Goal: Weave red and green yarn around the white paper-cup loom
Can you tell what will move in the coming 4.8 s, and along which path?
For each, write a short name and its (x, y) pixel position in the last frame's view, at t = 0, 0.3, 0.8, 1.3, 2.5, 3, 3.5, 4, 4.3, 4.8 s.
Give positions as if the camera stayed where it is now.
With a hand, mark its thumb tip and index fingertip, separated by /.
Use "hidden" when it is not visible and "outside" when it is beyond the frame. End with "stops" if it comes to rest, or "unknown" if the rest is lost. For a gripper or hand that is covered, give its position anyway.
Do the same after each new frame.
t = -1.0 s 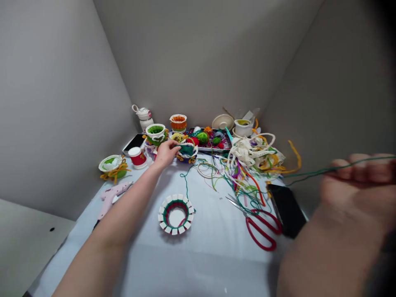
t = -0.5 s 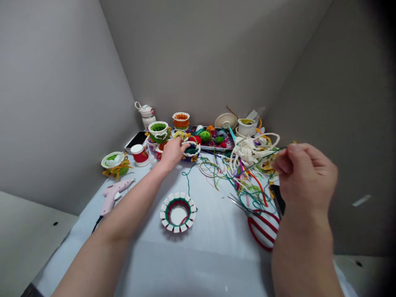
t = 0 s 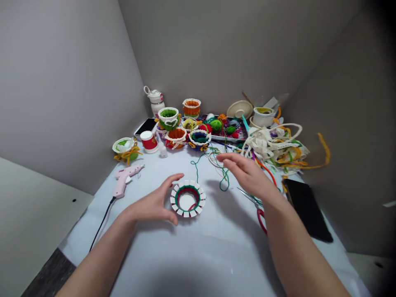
paper-cup loom woven with red and green yarn: (187, 199) (193, 197) (182, 190) (181, 190) (203, 219) (194, 206) (191, 203) (190, 212) (191, 210) (186, 219)
green yarn strand: (224, 177) (224, 174) (207, 173) (210, 183) (214, 184) (214, 185) (214, 187) (215, 191) (214, 198) (212, 203)
left hand: (178, 222)/(184, 177) (194, 219)/(187, 182) (173, 184)/(185, 183) (165, 189)/(180, 179) (204, 234)/(214, 206) (190, 216)/(206, 199) (188, 206)/(201, 194) (195, 214)/(201, 201) (192, 211)/(207, 198) (185, 218)/(205, 209)
right hand: (226, 161)/(218, 159) (206, 197)/(195, 181) (200, 193)/(196, 180) (207, 198)/(202, 200) (211, 199)/(206, 200) (211, 202)/(206, 202) (211, 206)/(205, 207) (208, 214)/(207, 218) (206, 224)/(205, 229) (200, 229)/(198, 231)

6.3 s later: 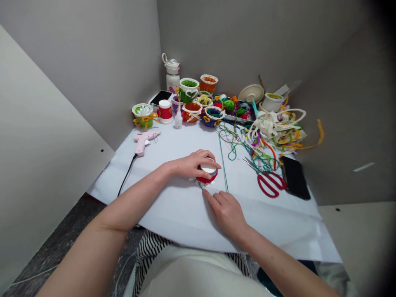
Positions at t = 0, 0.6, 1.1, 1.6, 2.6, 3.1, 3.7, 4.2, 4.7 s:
green yarn strand: (226, 181) (231, 182) (229, 178) (225, 167) (227, 178) (225, 180) (226, 171) (226, 169) (227, 179)
right hand: (213, 200)/(205, 192) (218, 200)/(209, 191) (214, 192)/(212, 194) (218, 180)/(214, 181) (214, 197)/(207, 195) (212, 198)/(206, 195) (220, 184)/(217, 186) (220, 184)/(217, 183) (216, 197)/(211, 195)

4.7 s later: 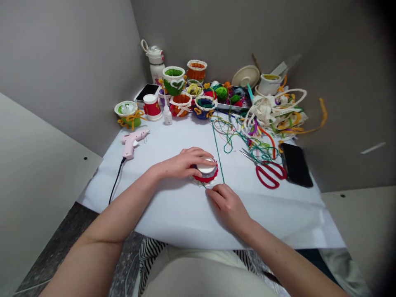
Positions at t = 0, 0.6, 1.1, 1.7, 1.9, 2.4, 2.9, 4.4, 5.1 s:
green yarn strand: (223, 175) (225, 165) (226, 167) (226, 176) (226, 177) (225, 174) (227, 175) (226, 166) (230, 173)
right hand: (212, 195)/(207, 193) (218, 179)/(215, 180) (219, 185)/(212, 185) (216, 195)/(210, 193) (216, 196)/(209, 194) (215, 195)/(207, 188) (216, 195)/(209, 191) (220, 184)/(215, 184) (222, 191)/(216, 190)

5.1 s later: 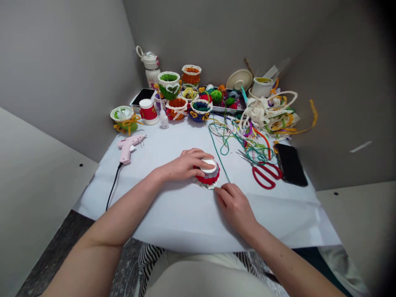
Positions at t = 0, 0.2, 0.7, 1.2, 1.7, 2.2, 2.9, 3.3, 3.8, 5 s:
right hand: (219, 193)/(213, 192) (221, 188)/(217, 188) (222, 182)/(218, 182) (222, 191)/(212, 189) (217, 197)/(210, 197) (221, 183)/(217, 183) (220, 194)/(212, 192) (220, 194)/(213, 193) (222, 184)/(218, 186) (219, 196)/(212, 196)

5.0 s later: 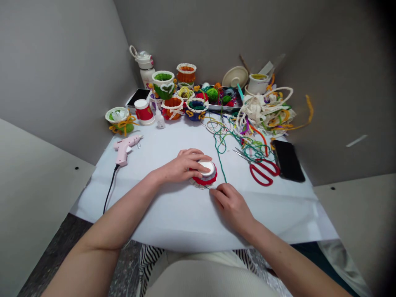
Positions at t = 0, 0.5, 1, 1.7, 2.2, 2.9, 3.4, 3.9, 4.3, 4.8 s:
green yarn strand: (224, 175) (223, 170) (222, 165) (228, 174) (227, 172) (225, 165) (226, 173) (227, 170) (224, 165) (228, 172)
left hand: (202, 174)/(209, 174) (202, 174)/(209, 174) (204, 177)/(209, 174) (202, 174)/(210, 173) (201, 174)/(209, 172) (212, 181)/(209, 168) (203, 174)/(209, 171) (202, 174)/(209, 171) (205, 177)/(209, 171) (202, 174)/(210, 171)
right hand: (217, 194)/(209, 194) (218, 187)/(212, 187) (219, 180)/(215, 181) (216, 194)/(209, 192) (218, 189)/(213, 188) (218, 181)/(213, 180) (216, 193)/(209, 192) (218, 186)/(212, 186) (219, 180)/(214, 180) (219, 191)/(211, 189)

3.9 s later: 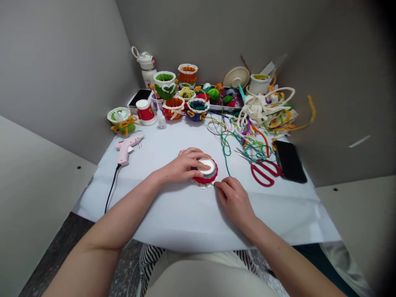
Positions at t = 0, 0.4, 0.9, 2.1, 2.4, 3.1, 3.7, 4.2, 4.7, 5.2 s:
left hand: (203, 174)/(210, 171) (206, 177)/(210, 171) (203, 175)/(211, 171) (216, 181)/(212, 168) (206, 173)/(211, 170) (205, 174)/(210, 173) stops
right hand: (219, 187)/(213, 186) (220, 180)/(215, 180) (220, 191)/(213, 189) (222, 181)/(218, 182) (222, 186)/(216, 185) (221, 191)/(214, 191) (224, 184)/(218, 183) (226, 185)/(221, 185) (219, 197)/(213, 198) (222, 190)/(218, 191)

